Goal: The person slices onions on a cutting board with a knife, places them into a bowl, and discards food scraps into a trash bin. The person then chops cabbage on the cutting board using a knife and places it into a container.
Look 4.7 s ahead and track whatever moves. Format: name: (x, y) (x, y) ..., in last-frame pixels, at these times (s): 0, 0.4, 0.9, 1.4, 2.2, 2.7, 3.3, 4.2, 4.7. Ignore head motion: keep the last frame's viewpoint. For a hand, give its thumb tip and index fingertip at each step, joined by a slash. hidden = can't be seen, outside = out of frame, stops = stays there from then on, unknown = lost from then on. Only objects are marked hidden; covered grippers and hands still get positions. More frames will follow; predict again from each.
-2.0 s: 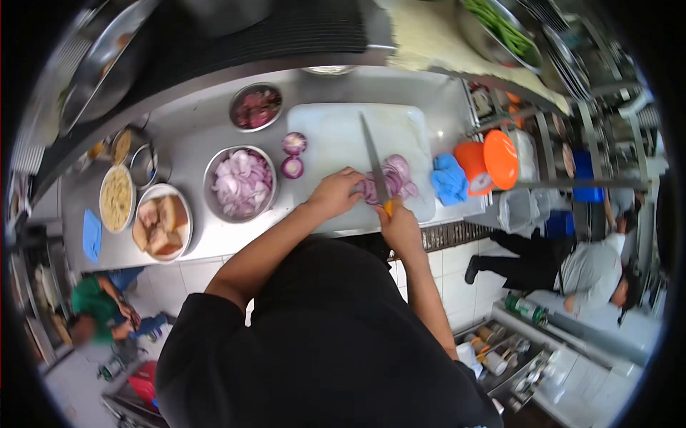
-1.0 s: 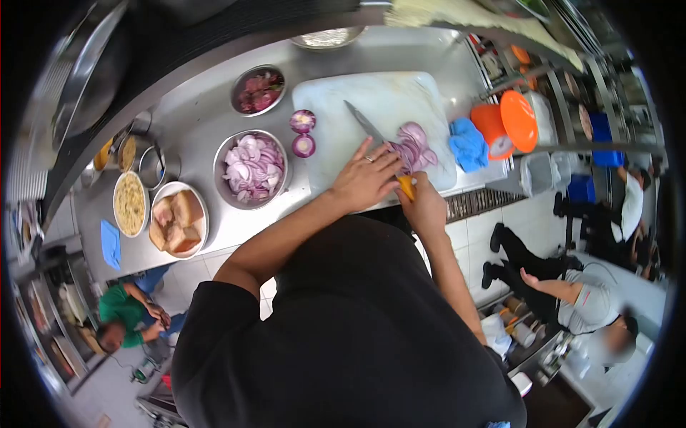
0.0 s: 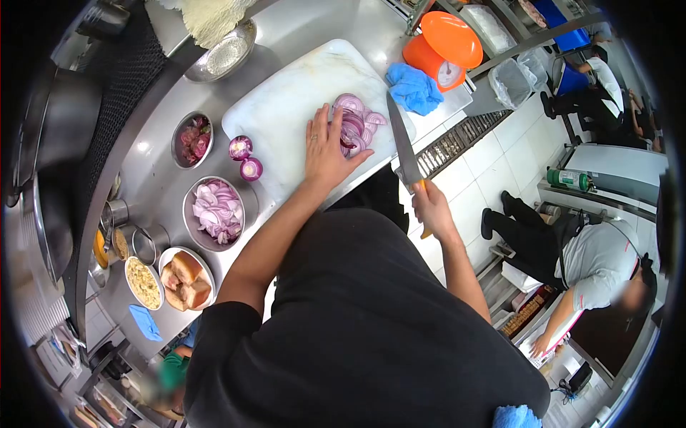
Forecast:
yellow-handled chef's knife: (406, 158) (376, 181) (366, 176) (335, 169) (313, 190) (405, 169) (364, 163) (344, 148) (237, 225)
bunch of red onion slices: (352, 124) (356, 119) (344, 116) (294, 115) (216, 200) (215, 212) stops
small bunch of red onion slices: hidden hidden (354, 112) (354, 112) (354, 112) (354, 112) (340, 107) (315, 99) (175, 229)
left hand: (371, 152)/(341, 108) (373, 138)/(363, 117) (354, 124)/(351, 119) (294, 111)/(287, 108) (213, 198)/(201, 192) (273, 150)/(252, 130) (364, 114)/(357, 99) (317, 94)/(319, 87) (174, 213)/(166, 211)
right hand: (415, 183)/(412, 192) (383, 199)/(388, 210) (375, 191)/(378, 200) (349, 187)/(358, 193) (349, 203)/(368, 200) (413, 196)/(413, 202) (362, 181)/(371, 185) (346, 172)/(359, 173) (261, 243)/(263, 222)

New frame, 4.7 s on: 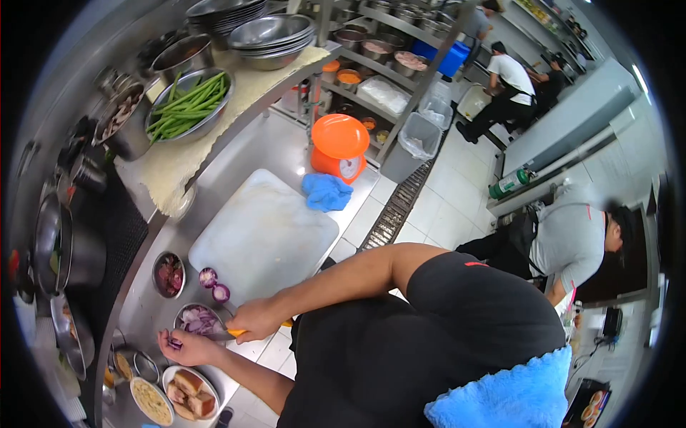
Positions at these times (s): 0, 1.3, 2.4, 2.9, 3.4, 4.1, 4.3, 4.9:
yellow-handled chef's knife: (220, 333) (281, 256) (297, 214) (295, 212) (286, 217) (298, 232) (302, 226) (288, 225)
peeled red onion: (208, 277) (208, 277) (208, 277) (208, 277) (208, 277) (229, 258) (263, 243) (260, 239)
left hand: (170, 330)/(163, 329) (189, 303)/(182, 307) (196, 303)/(183, 313) (198, 301)/(188, 311) (196, 305)/(180, 316) (239, 266)/(221, 251) (269, 255)/(253, 232) (268, 246)/(247, 238)
right hand: (241, 343)/(239, 328) (305, 264)/(314, 258) (312, 225)/(319, 226) (311, 222)/(318, 226) (303, 227)/(313, 228) (326, 232)/(330, 223) (329, 230)/(333, 221) (318, 227)/(322, 217)

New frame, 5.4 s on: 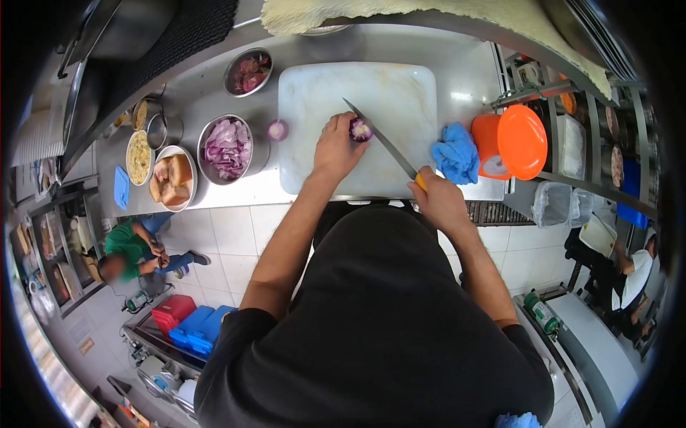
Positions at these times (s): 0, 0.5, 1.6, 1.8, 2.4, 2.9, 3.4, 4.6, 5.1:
yellow-handled chef's knife: (392, 150) (388, 155) (367, 133) (383, 148) (363, 135) (348, 123) (350, 127) (342, 122) (346, 129)
left hand: (364, 144)/(352, 115) (363, 142)/(351, 122) (366, 142)/(353, 121) (358, 151)/(350, 126) (356, 149)/(350, 131) (354, 149)/(348, 132) (354, 149)/(345, 131) stops
right hand: (412, 185)/(425, 181) (409, 193)/(421, 185) (387, 169)/(397, 164) (402, 182)/(413, 175) (383, 173)/(395, 167) (368, 162)/(380, 158) (369, 168)/(381, 163) (362, 165)/(375, 159) (366, 171)/(379, 162)

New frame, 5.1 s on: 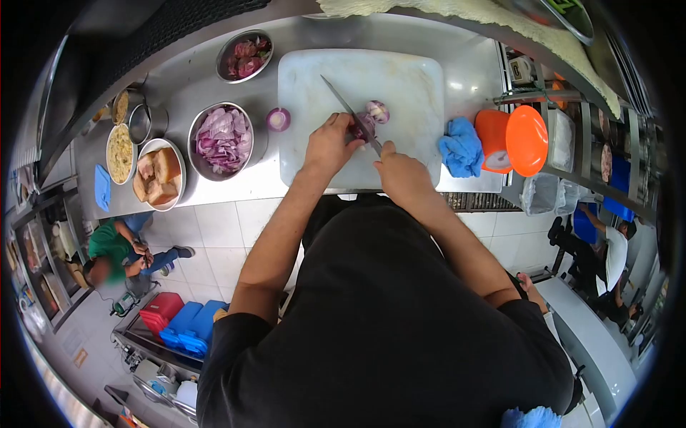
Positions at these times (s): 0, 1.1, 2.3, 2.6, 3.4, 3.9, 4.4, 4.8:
yellow-handled chef's knife: (357, 121) (363, 112) (364, 118) (370, 123) (368, 126) (360, 109) (359, 167) (363, 164)
peeled red onion: (359, 128) (367, 133) (372, 131) (374, 131) (375, 129) (375, 128) (386, 126) (386, 126)
red onion half: (377, 111) (377, 111) (377, 111) (377, 111) (377, 111) (377, 111) (377, 111) (394, 109)
left hand: (359, 142)/(351, 125) (372, 146)/(360, 127) (369, 142)/(363, 128) (369, 142)/(363, 130) (368, 142)/(362, 128) (371, 143)/(367, 129) (385, 114)/(379, 97) (404, 119)/(385, 98)
right hand: (378, 166)/(390, 156) (382, 152)/(393, 144) (387, 165)/(395, 161) (391, 167)/(401, 161) (388, 173)/(400, 167) (380, 152)/(392, 144) (377, 193)/(385, 180) (381, 190)/(387, 177)

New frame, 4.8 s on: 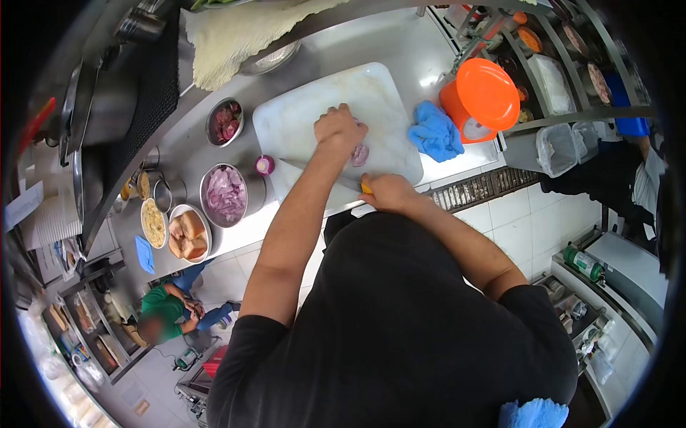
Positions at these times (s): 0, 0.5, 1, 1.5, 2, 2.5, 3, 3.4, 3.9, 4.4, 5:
yellow-handled chef's knife: (341, 180) (354, 144) (329, 145) (315, 139) (319, 146) (318, 152) (320, 152) (318, 152) (319, 142) (329, 147) (327, 148)
red onion half: (353, 122) (324, 152) (329, 157) (325, 157) (316, 166) (312, 169) (311, 173) (308, 177) (312, 164) (322, 158) (313, 159)
left hand: (363, 127)/(341, 115) (334, 155)/(317, 146) (331, 161)/(322, 150) (334, 162)/(325, 150) (330, 165)/(320, 155) (332, 167)/(320, 156) (331, 167)/(321, 157) (332, 167)/(320, 159) (332, 168)/(329, 153) (342, 161)/(324, 148) (332, 161)/(325, 153)
right hand: (364, 197)/(369, 184) (380, 169)/(390, 161) (361, 168)/(368, 159) (348, 164)/(355, 154) (347, 169)/(352, 153) (344, 174)/(350, 156) (346, 175)/(354, 159) (343, 175)/(350, 158) (349, 169)/(357, 157) (360, 174)/(367, 162) (358, 177)/(366, 165)

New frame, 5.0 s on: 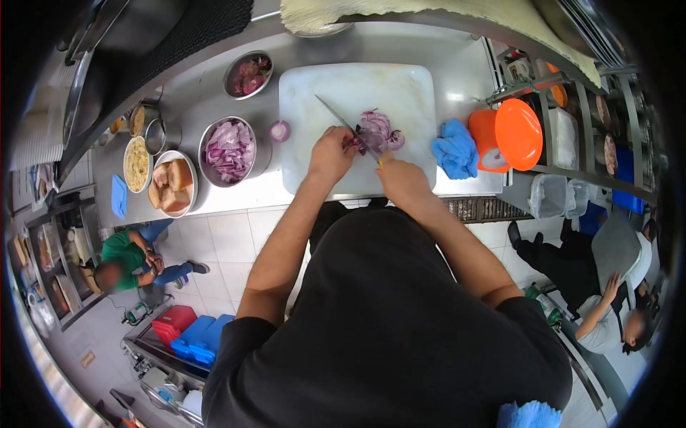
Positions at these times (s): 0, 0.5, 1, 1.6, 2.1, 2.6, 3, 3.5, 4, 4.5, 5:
yellow-handled chef's knife: (355, 134) (355, 134) (354, 135) (346, 129) (342, 152) (368, 136) (359, 128) (347, 144) (335, 135) (344, 136) (339, 133)
peeled red onion: (280, 131) (280, 131) (280, 131) (280, 131) (291, 133) (303, 135) (344, 145) (345, 144) stops
left hand: (354, 148)/(350, 138) (354, 149)/(348, 138) (353, 149)/(347, 139) (353, 150)/(350, 139) (297, 141)/(291, 120) (304, 143)/(300, 121) (349, 156)/(335, 130) (345, 158)/(334, 140) stops
right hand: (378, 171)/(387, 162) (378, 172)/(388, 163) (378, 169)/(387, 160) (369, 164)/(382, 153) (366, 183)/(377, 172) (387, 169)/(400, 159) (380, 165)/(392, 153) (376, 182)/(387, 171) (357, 165)/(367, 156) (374, 167)/(381, 151) (365, 166)/(374, 150)

